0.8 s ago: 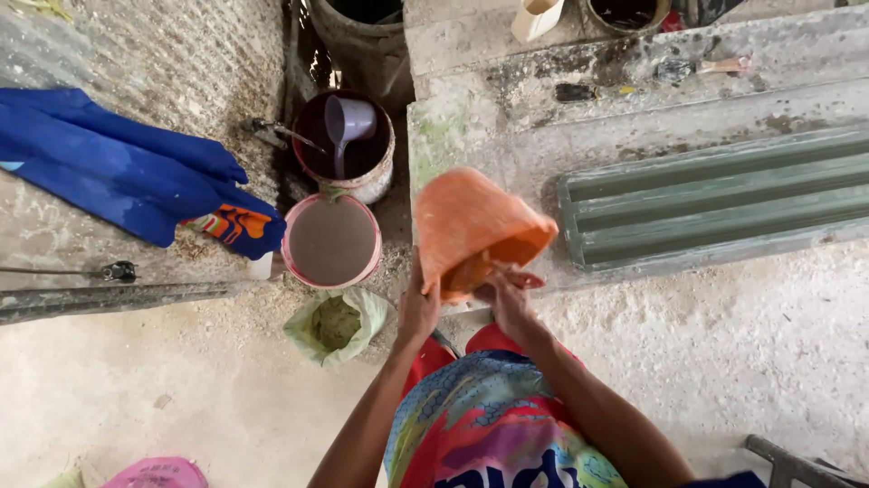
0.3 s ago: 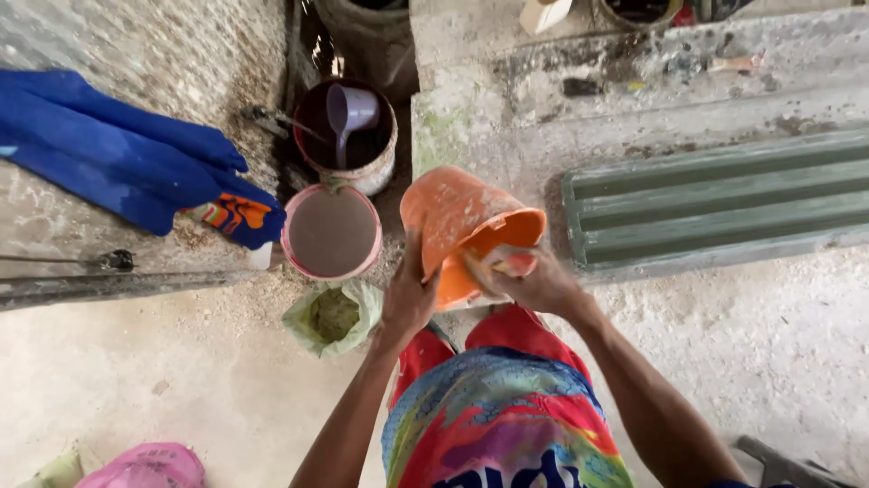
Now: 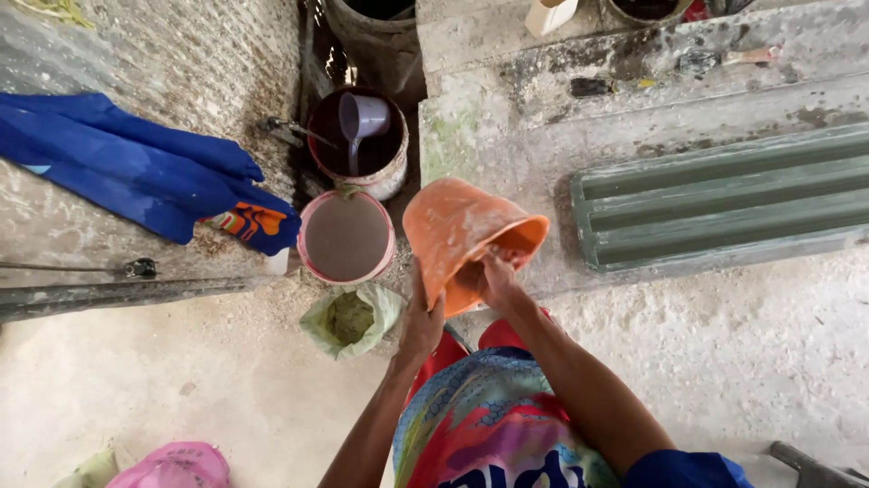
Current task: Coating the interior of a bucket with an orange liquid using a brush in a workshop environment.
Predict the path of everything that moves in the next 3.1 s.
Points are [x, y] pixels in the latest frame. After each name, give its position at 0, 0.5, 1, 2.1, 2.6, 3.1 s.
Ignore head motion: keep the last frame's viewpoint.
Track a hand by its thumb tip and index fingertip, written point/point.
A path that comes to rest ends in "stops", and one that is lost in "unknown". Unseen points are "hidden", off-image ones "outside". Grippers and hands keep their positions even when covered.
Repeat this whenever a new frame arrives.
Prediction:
orange plastic bucket: [467, 240] [466, 247] [472, 235] [449, 191] [408, 225] [430, 217]
wide paintbrush with red-tipped handle: [500, 258] [489, 301] [505, 296] [667, 185] outside [623, 8]
left hand: [441, 290]/[415, 253] [438, 294]/[409, 267] [424, 254]/[412, 249] [423, 230]/[419, 232] [427, 275]/[406, 267] [472, 251]/[469, 253]
right hand: [479, 255]/[474, 257] [488, 284]/[481, 293] [494, 296]/[496, 296] [672, 191]/[679, 184] [667, 6]/[664, 13] [637, 49]/[648, 43]

